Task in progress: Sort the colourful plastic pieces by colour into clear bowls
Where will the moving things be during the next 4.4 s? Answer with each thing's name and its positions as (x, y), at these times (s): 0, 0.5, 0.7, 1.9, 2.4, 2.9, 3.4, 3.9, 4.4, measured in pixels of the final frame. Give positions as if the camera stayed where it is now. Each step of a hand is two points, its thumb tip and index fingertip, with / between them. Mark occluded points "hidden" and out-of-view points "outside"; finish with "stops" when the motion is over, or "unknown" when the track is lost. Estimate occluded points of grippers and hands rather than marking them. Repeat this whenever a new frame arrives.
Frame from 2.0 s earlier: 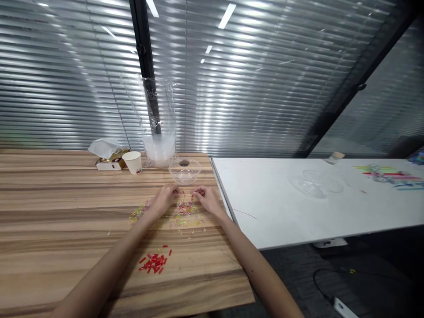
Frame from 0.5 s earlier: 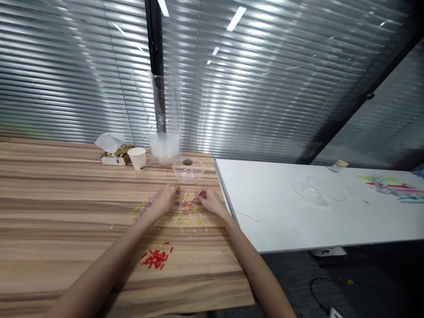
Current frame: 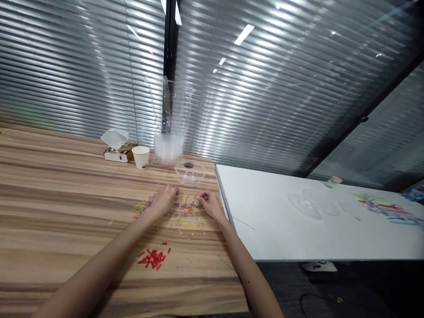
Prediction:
small bunch of red plastic pieces: (204, 197) (206, 201) (205, 203) (203, 202) (193, 200) (189, 203) (188, 203) stops
left hand: (174, 196)/(177, 197) (173, 196)/(175, 197) (172, 193)/(175, 194) (181, 186)/(180, 189) (197, 199)/(195, 201) unknown
right hand: (198, 197)/(195, 201) (202, 201)/(194, 199) (203, 203)/(197, 202) (200, 199)/(195, 200) (198, 196)/(195, 195) (196, 198)/(191, 198) (194, 199)/(189, 196) (193, 201)/(188, 194) (192, 203)/(186, 195)

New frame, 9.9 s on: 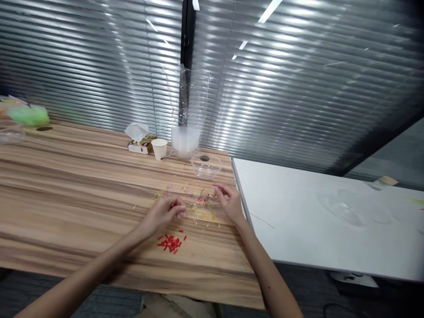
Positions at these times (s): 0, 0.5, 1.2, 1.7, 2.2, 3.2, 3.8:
small bunch of red plastic pieces: (177, 208) (166, 240) (171, 242) hidden hidden hidden hidden
left hand: (186, 207)/(183, 213) (164, 236)/(173, 228) (163, 248)/(177, 227) (166, 223)/(180, 204) (203, 198)/(201, 198) (193, 200)/(196, 205) (192, 198)/(194, 202)
right hand: (217, 188)/(212, 186) (215, 191)/(209, 189) (213, 190)/(207, 188) (203, 199)/(199, 198) (205, 202)/(200, 200) stops

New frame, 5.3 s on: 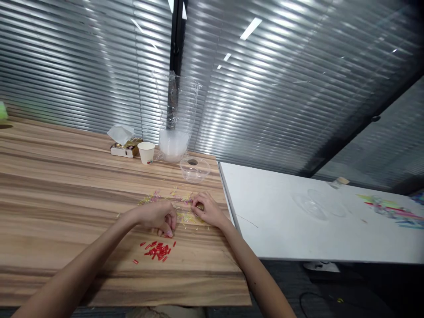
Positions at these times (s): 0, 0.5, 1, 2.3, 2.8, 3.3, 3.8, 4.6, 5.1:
left hand: (176, 237)/(172, 236) (185, 226)/(171, 232) (186, 195)/(185, 199) (184, 196)/(181, 205) (187, 199)/(189, 202) (188, 199)/(191, 201) (192, 188)/(193, 192) (193, 189)/(196, 193) (198, 196)/(201, 200)
right hand: (193, 207)/(193, 209) (194, 200)/(195, 202) (196, 199)/(193, 201) (198, 196)/(195, 197) (197, 196)/(196, 196) (196, 197)/(196, 198) (196, 199)/(196, 197) (198, 198)/(200, 199) (201, 192)/(200, 200)

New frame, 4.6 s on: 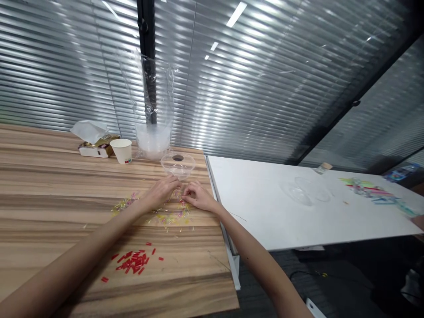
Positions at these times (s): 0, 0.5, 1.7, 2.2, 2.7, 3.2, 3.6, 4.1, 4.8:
left hand: (177, 188)/(180, 192) (182, 196)/(186, 199) (181, 200)/(183, 204) (181, 200)/(183, 203) (180, 200)/(182, 202) (180, 200)/(183, 200) (180, 200)/(184, 201) (180, 200)/(183, 203) (181, 201)/(181, 206)
right hand: (183, 197)/(185, 198) (186, 191)/(185, 199) (188, 193)/(183, 197) stops

